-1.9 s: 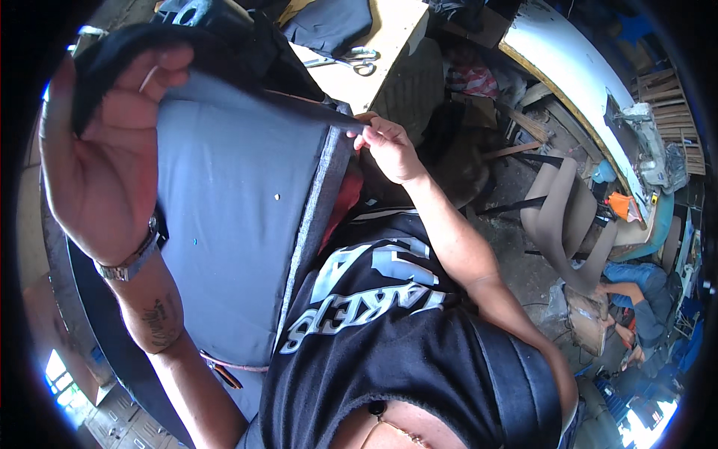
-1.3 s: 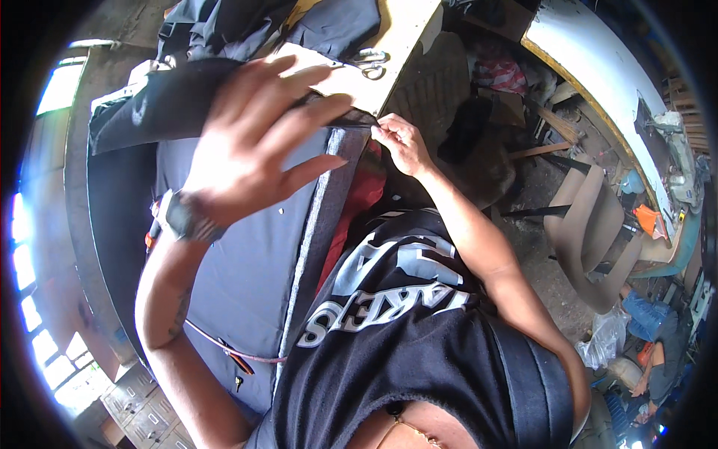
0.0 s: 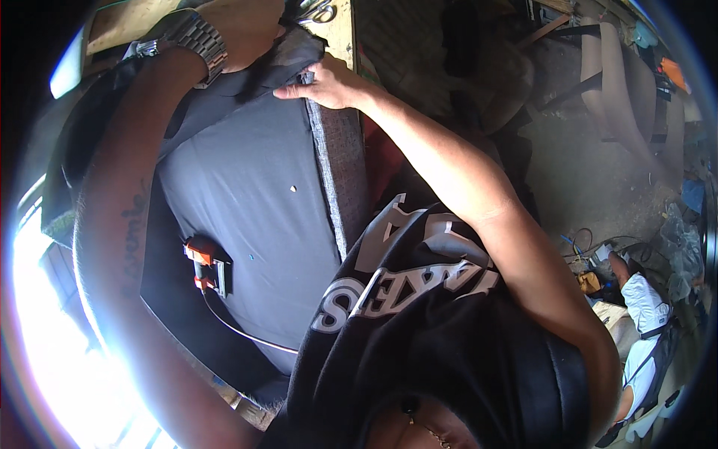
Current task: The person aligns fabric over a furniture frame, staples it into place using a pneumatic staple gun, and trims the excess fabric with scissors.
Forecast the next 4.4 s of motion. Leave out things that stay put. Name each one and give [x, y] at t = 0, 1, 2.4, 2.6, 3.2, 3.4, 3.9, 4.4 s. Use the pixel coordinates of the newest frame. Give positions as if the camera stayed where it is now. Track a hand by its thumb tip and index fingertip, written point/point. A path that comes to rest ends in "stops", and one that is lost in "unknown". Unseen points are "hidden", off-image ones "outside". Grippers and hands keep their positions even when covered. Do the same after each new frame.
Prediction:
black fabric flap: [219, 101] [185, 108] [202, 169] [183, 204] [172, 182] [231, 173] [198, 166] [182, 146]
left hand: [262, 39]/[250, 41] [258, 102]/[261, 91] [164, 218]/[166, 198] [165, 192]/[171, 178] [243, 204]/[241, 182] [224, 196]/[217, 161] [169, 181]/[170, 164] [243, 156]/[243, 144]
right hand: [277, 98]/[287, 68] [281, 102]/[292, 93] [262, 190]/[262, 185] [261, 225]/[269, 217] [269, 173]/[262, 182] [280, 157]/[268, 161] [260, 171]/[274, 178] [275, 143]/[267, 152]

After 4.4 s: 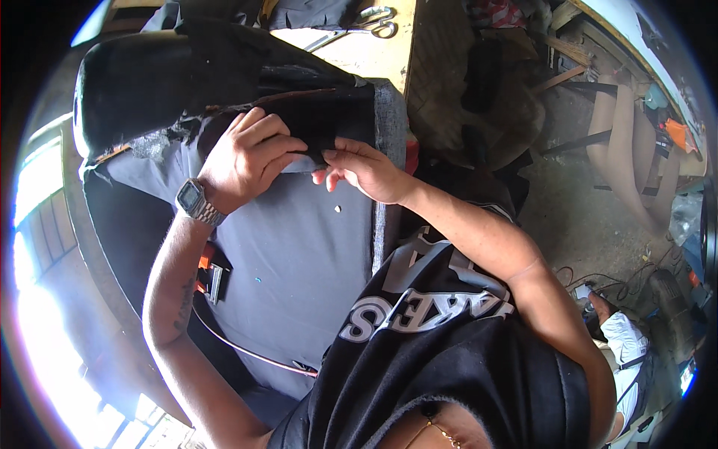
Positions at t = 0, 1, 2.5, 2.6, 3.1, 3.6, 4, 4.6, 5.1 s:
black fabric flap: [219, 132] [245, 150] [216, 156] [224, 146] [220, 149] [251, 149] [240, 154] [219, 144] [237, 142]
left hand: [289, 160]/[294, 147] [355, 158]/[358, 140] [326, 102]/[329, 83] [336, 96]/[350, 68] [341, 84]/[338, 61] [367, 169]/[363, 145] [351, 117]/[327, 103] [335, 96]/[331, 80] [347, 110]/[332, 100]
right hand: [330, 154]/[319, 161] [353, 88]/[354, 87] [351, 92]/[350, 88] [362, 84]/[364, 82] [357, 87]/[369, 89] [351, 90]/[357, 90] [356, 88]/[364, 87] [361, 93]/[367, 87] [359, 84]/[352, 69]

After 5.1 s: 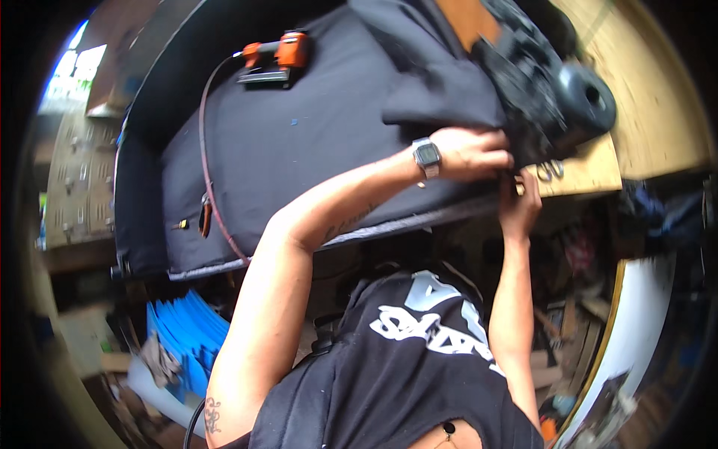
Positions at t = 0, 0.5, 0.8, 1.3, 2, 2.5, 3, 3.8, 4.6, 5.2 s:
black fabric flap: [438, 79] [433, 80] [453, 101] [432, 100] [432, 101] [457, 112] [442, 100] [415, 99] [442, 75] [447, 69]
orange pneumatic staple gun: [273, 58] [274, 59] [291, 54] [247, 117] [361, 177] [381, 161] [370, 177] [373, 184] stops
left hand: [491, 176]/[498, 163] [263, 68]/[267, 42] [283, 53]/[289, 35] [250, 124]/[257, 107] [366, 171]/[360, 170] [376, 140]/[375, 140] [360, 163]/[363, 162] [490, 162]/[513, 173] [519, 172]/[531, 178] [516, 163]/[538, 177]
right hand: [507, 175]/[518, 167] [522, 185]/[529, 185] [524, 187]/[532, 185] [515, 178]/[521, 176] [509, 175]/[516, 172] [514, 176]/[523, 172] [512, 175]/[521, 178] [503, 169]/[511, 164] [516, 174]/[532, 172] [512, 174]/[525, 181]

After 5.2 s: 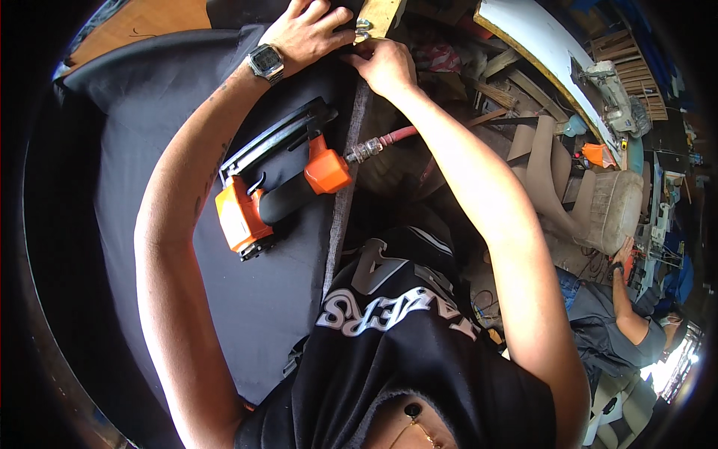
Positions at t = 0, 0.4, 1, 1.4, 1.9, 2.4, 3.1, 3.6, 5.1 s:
black fabric flap: [213, 62] [220, 60] [216, 85] [177, 65] outside [244, 89] [241, 119] [242, 119] [215, 78]
left hand: [342, 39]/[368, 25] [332, 46]/[347, 39] [239, 63]/[197, 53] [186, 64]/[191, 87] unknown
right hand: [348, 58]/[361, 51] [354, 58]/[360, 54] [367, 60]/[370, 55] [368, 54]/[373, 49] [373, 52]/[392, 55] [348, 88]/[348, 86] [349, 91]/[339, 86] [337, 73]/[338, 71] [349, 82]/[342, 66]

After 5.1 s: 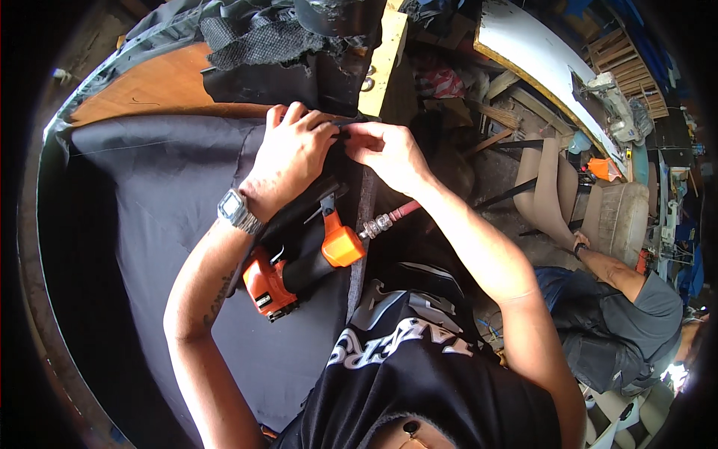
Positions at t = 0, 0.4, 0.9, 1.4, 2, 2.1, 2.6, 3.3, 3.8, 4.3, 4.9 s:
black fabric flap: [224, 157] [228, 157] [252, 154] [249, 149] [236, 147] [239, 142] [251, 130] [241, 147] [272, 129] [281, 131] [281, 141]
orange pneumatic staple gun: [303, 264] [303, 264] [303, 264] [303, 264] [303, 264] [303, 264] [303, 264] [303, 264] [424, 212] [426, 137] [420, 136]
left hand: [331, 140]/[332, 131] [333, 137]/[335, 126] [339, 158]/[345, 134] [339, 159]/[322, 135] [317, 142]/[317, 124] [321, 145]/[332, 134] [323, 140]/[342, 121] [338, 137]/[358, 119] [349, 139]/[364, 117] [351, 132]/[367, 113] [357, 128]/[369, 117]
right hand: [351, 152]/[344, 133] [349, 136]/[349, 130] [352, 123]/[358, 120] [350, 123]/[357, 121] [350, 123]/[355, 121] [349, 123]/[354, 122] [356, 123]/[364, 118] [326, 282]/[294, 266] [429, 251]/[430, 233] [421, 166]/[432, 157] [416, 160]/[426, 148]

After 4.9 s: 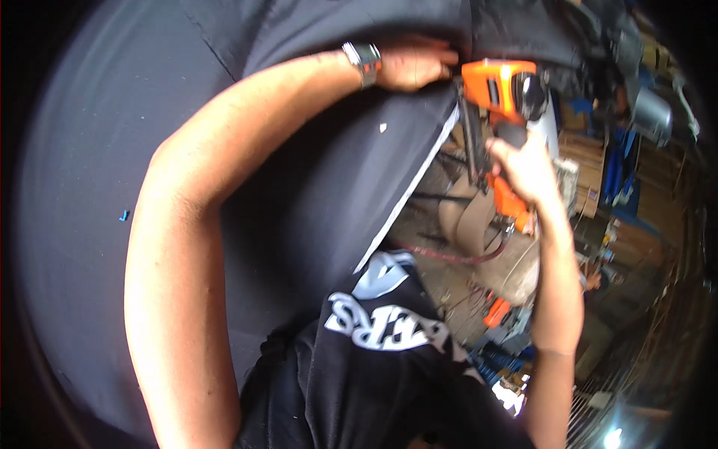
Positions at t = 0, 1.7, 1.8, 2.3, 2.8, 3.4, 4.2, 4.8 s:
black fabric flap: [337, 25] [624, 93] [582, 34] [306, 1] [585, 38] [585, 63] [507, 17] [571, 68]
orange pneumatic staple gun: [503, 129] [331, 139] [339, 149] stops
left hand: [434, 75]/[445, 74] [653, 68]/[653, 60] unknown
right hand: [491, 145]/[495, 139] [324, 169]/[326, 111] [395, 104]/[416, 61] [428, 79]/[437, 61] [485, 81]/[522, 68] [472, 55]/[495, 52] [513, 49]/[519, 56] [520, 58]/[532, 60]

